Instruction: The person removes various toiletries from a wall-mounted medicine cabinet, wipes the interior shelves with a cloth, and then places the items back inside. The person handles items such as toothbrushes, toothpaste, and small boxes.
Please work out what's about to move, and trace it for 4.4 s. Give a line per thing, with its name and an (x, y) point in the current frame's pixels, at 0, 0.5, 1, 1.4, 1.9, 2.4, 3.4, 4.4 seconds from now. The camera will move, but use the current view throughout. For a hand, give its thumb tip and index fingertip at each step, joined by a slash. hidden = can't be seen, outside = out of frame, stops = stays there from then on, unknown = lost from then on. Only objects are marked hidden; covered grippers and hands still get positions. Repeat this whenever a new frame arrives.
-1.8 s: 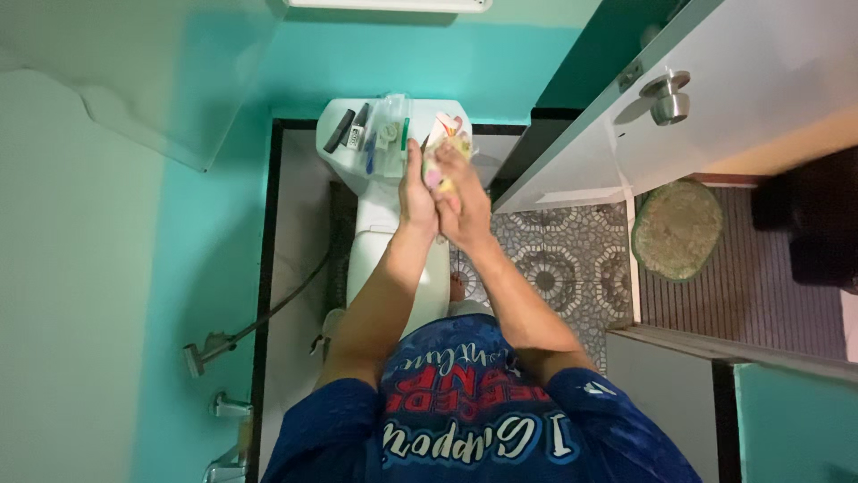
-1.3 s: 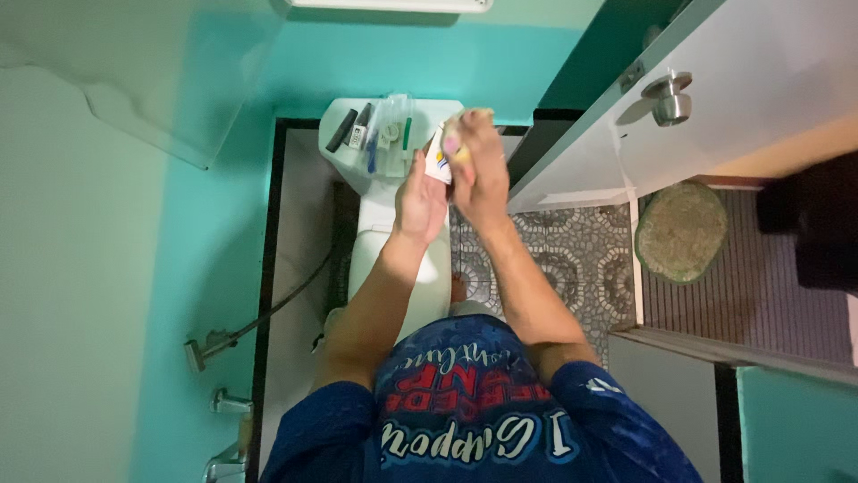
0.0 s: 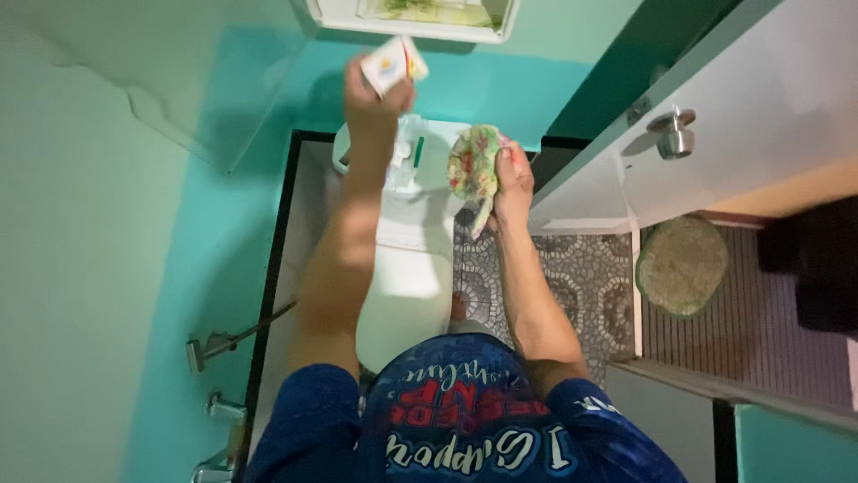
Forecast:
floral cleaning cloth: (475, 164) (452, 142) (448, 144) (448, 144) (450, 145) (451, 144) (441, 157) (422, 172)
right hand: (503, 150)/(490, 139) (480, 123)/(468, 112) (475, 125)/(463, 116) (474, 127)/(460, 116) (477, 130)/(463, 117) (477, 127)/(462, 114) (472, 137)/(460, 126) (440, 148)/(430, 145)

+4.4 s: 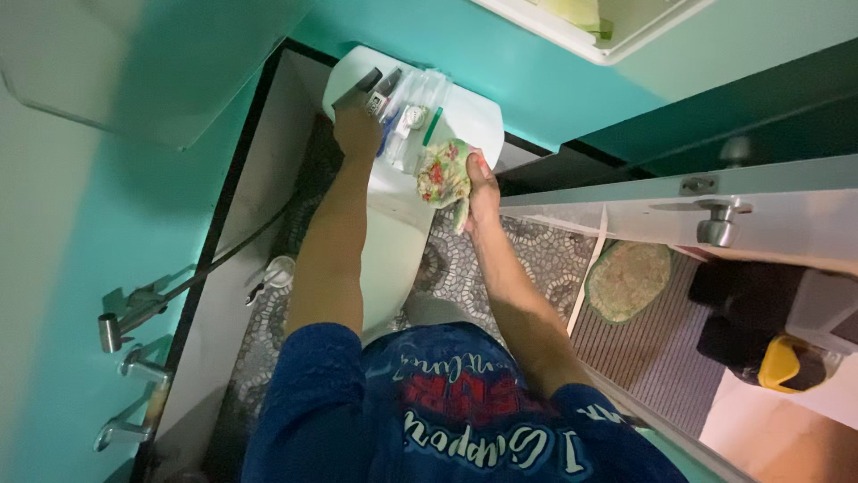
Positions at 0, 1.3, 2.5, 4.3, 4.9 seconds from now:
floral cleaning cloth: (444, 174) (445, 172) (478, 265) (494, 187) (471, 187)
small white-labeled bottle: (375, 102) (426, 172) (447, 228) hidden hidden
left hand: (371, 113)/(364, 94) (417, 174)/(423, 156) (452, 234)/(454, 206) (427, 24)/(417, 24) (416, 133)/(417, 103)
right hand: (473, 156)/(461, 146) (442, 183)/(447, 161) (467, 283)/(462, 265) (530, 181)/(528, 167) (502, 173)/(493, 165)

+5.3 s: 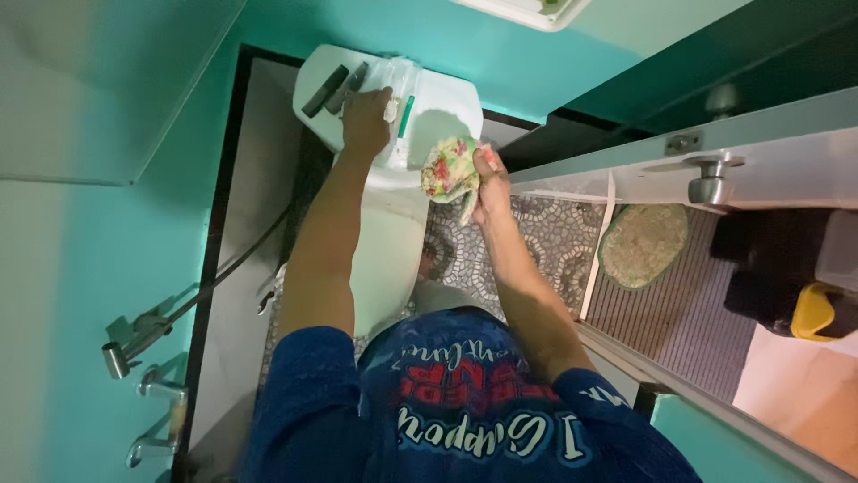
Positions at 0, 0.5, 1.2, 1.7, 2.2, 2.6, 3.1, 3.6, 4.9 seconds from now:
floral cleaning cloth: (450, 170) (447, 171) (454, 188) (471, 225) (456, 240) (458, 230) (455, 235) (451, 232) (490, 156)
small round white jar: (390, 109) (391, 104) (423, 155) (453, 190) (446, 189) (441, 188) (434, 187) (431, 184) hidden
left hand: (381, 117)/(390, 93) (390, 117)/(391, 89) (423, 170)/(410, 136) (440, 197)/(447, 176) (421, 210)/(443, 183) (423, 212)/(433, 187) (420, 202)/(435, 179) (418, 198)/(436, 183) unknown
right hand: (479, 150)/(470, 142) (477, 151)/(470, 144) (453, 192)/(456, 175) (470, 234)/(472, 208) (465, 245)/(465, 221) (457, 239)/(459, 214) (454, 241)/(455, 218) (450, 242)/(451, 218) (504, 145)/(516, 118)

